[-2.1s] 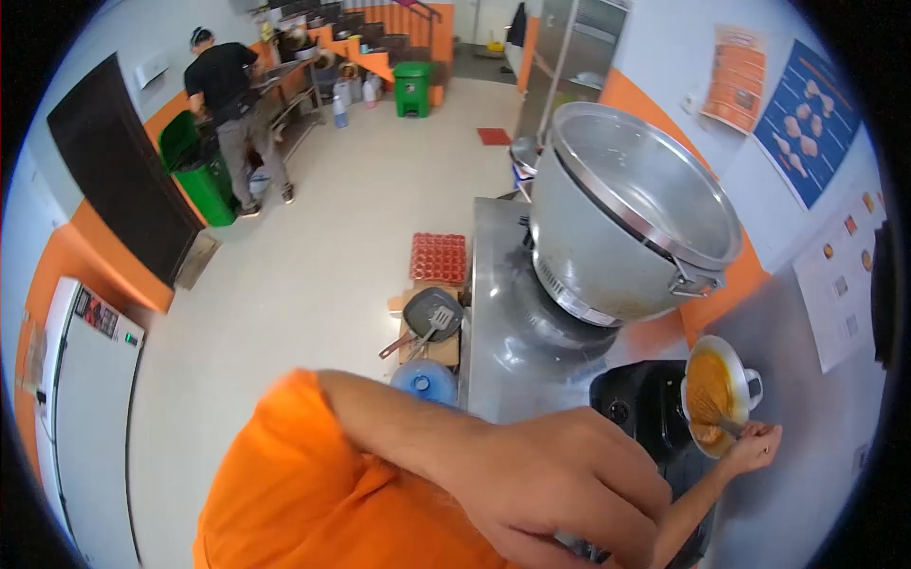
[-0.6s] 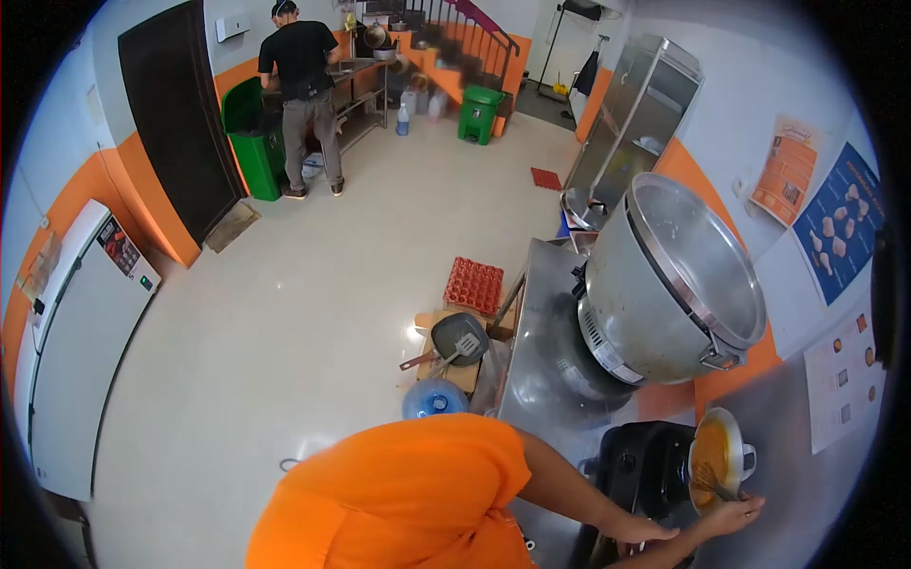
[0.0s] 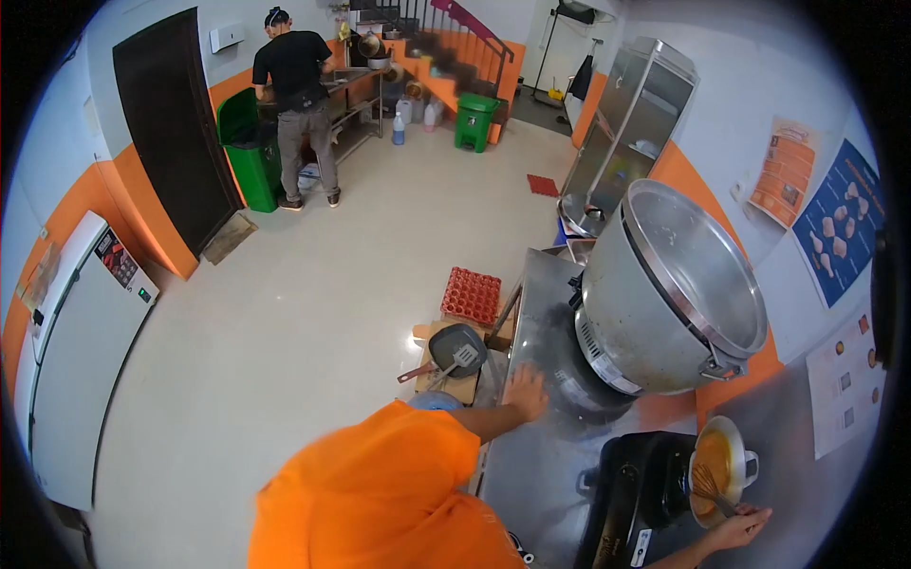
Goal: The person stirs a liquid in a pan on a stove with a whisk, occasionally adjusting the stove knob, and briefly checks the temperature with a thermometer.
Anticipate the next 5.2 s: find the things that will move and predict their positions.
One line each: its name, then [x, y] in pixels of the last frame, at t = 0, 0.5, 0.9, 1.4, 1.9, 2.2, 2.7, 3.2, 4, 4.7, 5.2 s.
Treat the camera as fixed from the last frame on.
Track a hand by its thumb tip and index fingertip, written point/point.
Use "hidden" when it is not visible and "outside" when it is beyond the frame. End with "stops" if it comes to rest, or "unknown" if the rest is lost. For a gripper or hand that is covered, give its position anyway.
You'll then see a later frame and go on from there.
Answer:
metal balloon whisk: [717, 498] [716, 496] [716, 492] [720, 493] [730, 479] [732, 487] [733, 479] [736, 465] [737, 470] [739, 470] [734, 484]
right hand: [771, 507]/[755, 506] [768, 520]/[752, 517] [759, 509]/[756, 513] [770, 505]/[755, 502] [775, 500]/[756, 503] [774, 505]/[755, 507] [768, 497]/[750, 500] [777, 488]/[762, 486] [787, 480]/[773, 481] [787, 483]/[773, 484] [793, 486]/[777, 492]

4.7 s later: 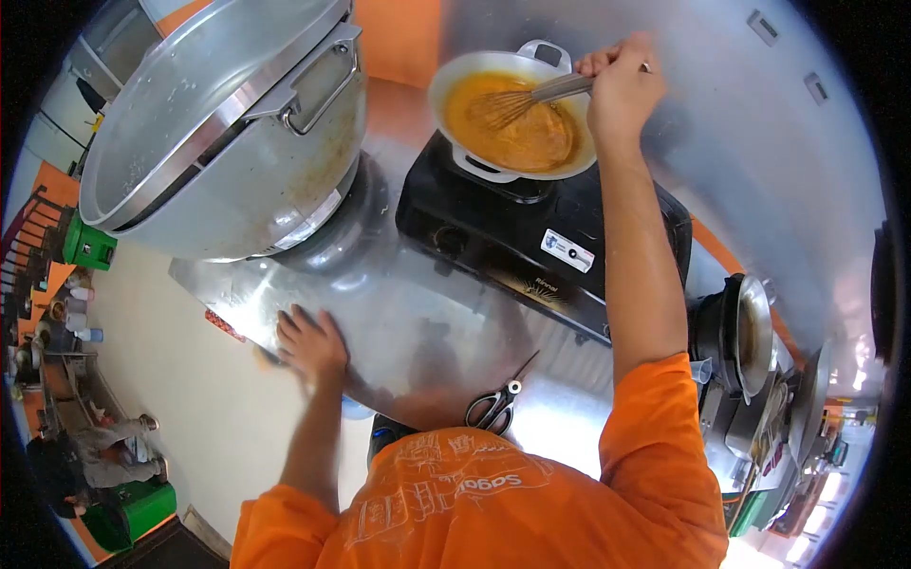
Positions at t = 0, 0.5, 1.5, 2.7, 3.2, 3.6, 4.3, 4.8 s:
metal balloon whisk: [535, 95] [556, 114] [551, 109] [544, 117] [569, 107] [576, 118] [520, 131] [541, 128]
right hand: [634, 33]/[612, 53] [651, 31]/[635, 57] [673, 100]/[664, 107] [628, 47]/[618, 87] [730, 81]/[705, 110] [702, 81]/[682, 112] [617, 123]/[594, 157] [595, 110]/[590, 149]

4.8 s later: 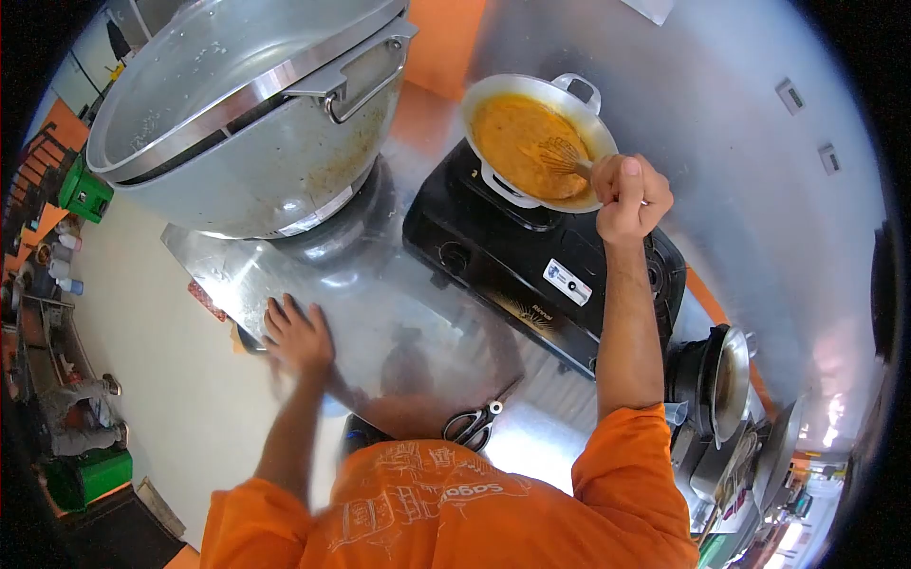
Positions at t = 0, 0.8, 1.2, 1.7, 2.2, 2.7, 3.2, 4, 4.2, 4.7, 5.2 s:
metal balloon whisk: [575, 165] [569, 136] [583, 157] [582, 165] [590, 160] [591, 162] stops
right hand: [630, 158]/[616, 193] [669, 142]/[643, 164] [705, 172]/[685, 182] [705, 188]/[688, 197] [718, 191]/[699, 201] [712, 187]/[689, 196] [705, 193]/[689, 200] [724, 199]/[701, 207] [724, 200]/[703, 207] [727, 202]/[705, 209] [713, 195]/[691, 203]

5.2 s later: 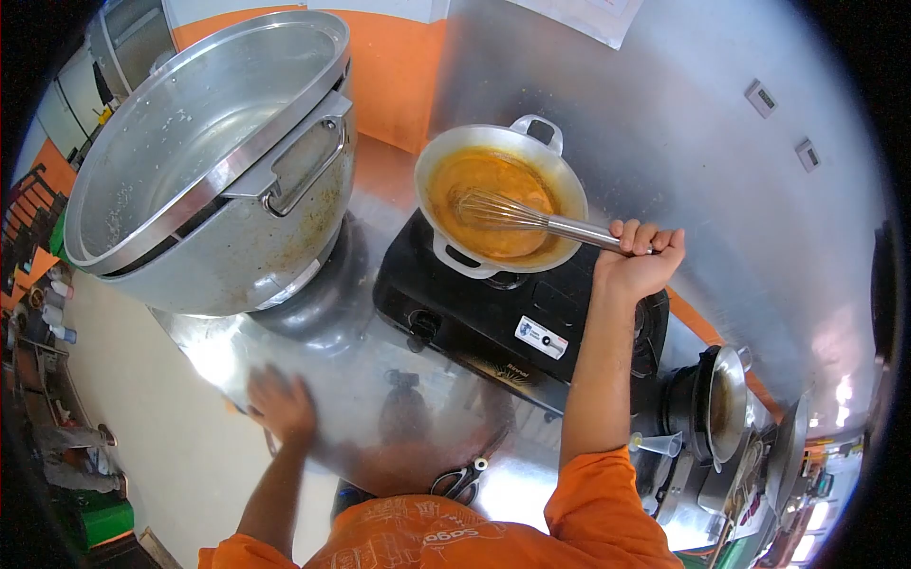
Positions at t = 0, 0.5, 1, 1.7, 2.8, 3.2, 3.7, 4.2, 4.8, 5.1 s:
right hand: [683, 233]/[659, 246] [678, 235]/[658, 247] [677, 236]/[660, 247] [678, 244]/[662, 253] [678, 242]/[661, 252] [675, 243]/[659, 252] [674, 242]/[658, 251] [673, 241]/[658, 252] [676, 242]/[659, 252] [687, 256]/[669, 265]

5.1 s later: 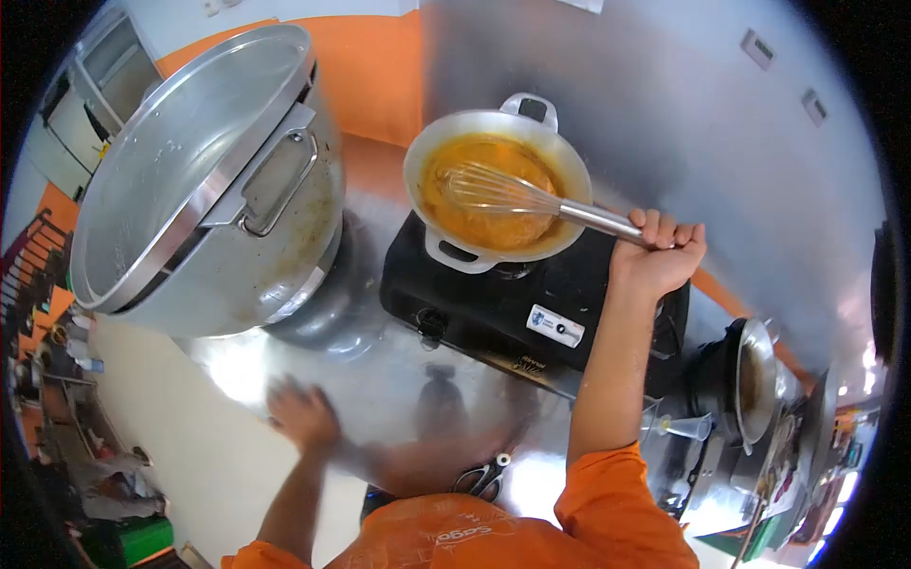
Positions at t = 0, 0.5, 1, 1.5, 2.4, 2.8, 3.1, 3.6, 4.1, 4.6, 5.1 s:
metal balloon whisk: [555, 206] [552, 217] [553, 224] [573, 223] [555, 173] [532, 154] [529, 172] [523, 175] [520, 173] [501, 155] [519, 159]
right hand: [700, 227]/[681, 240] [693, 254]/[674, 263] [689, 248]/[661, 254] [695, 220]/[653, 244] [652, 98]/[619, 129] [635, 79]/[603, 112] [642, 73]/[613, 105] [651, 85]/[619, 114] [646, 85]/[613, 116] [585, 50]/[574, 80] [586, 43]/[585, 70]

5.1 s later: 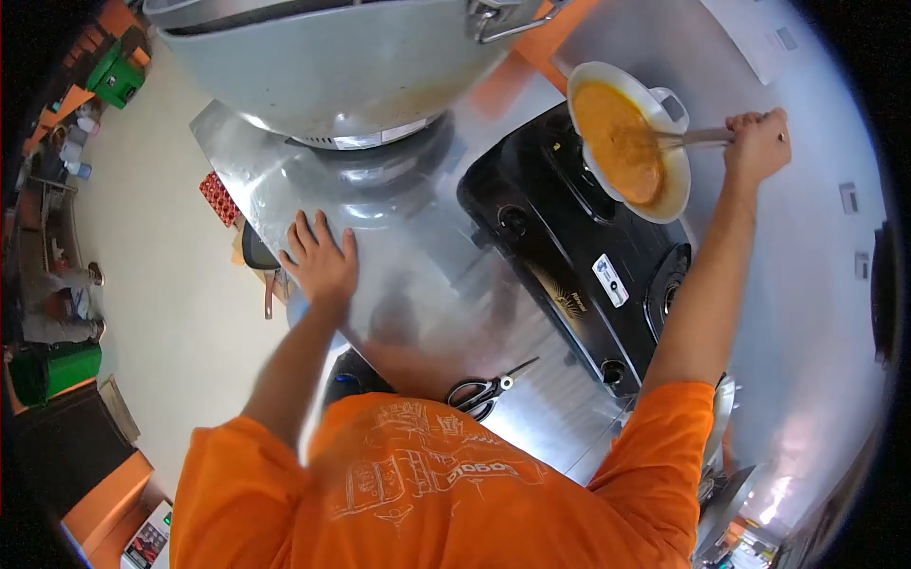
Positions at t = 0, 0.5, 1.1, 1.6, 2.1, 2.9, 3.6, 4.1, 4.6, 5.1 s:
metal balloon whisk: [676, 139] [683, 150] [675, 145] [686, 135] [705, 142] [718, 146] [697, 145] [729, 161] [685, 164] [669, 155]
right hand: [770, 110]/[761, 125] [768, 113]/[765, 123] [784, 163]/[768, 171] [781, 145]/[760, 147] [780, 116]/[756, 119] [790, 125]/[767, 133] [783, 187]/[768, 185] [811, 219]/[798, 216] [774, 205]/[756, 201] [759, 199]/[747, 198]

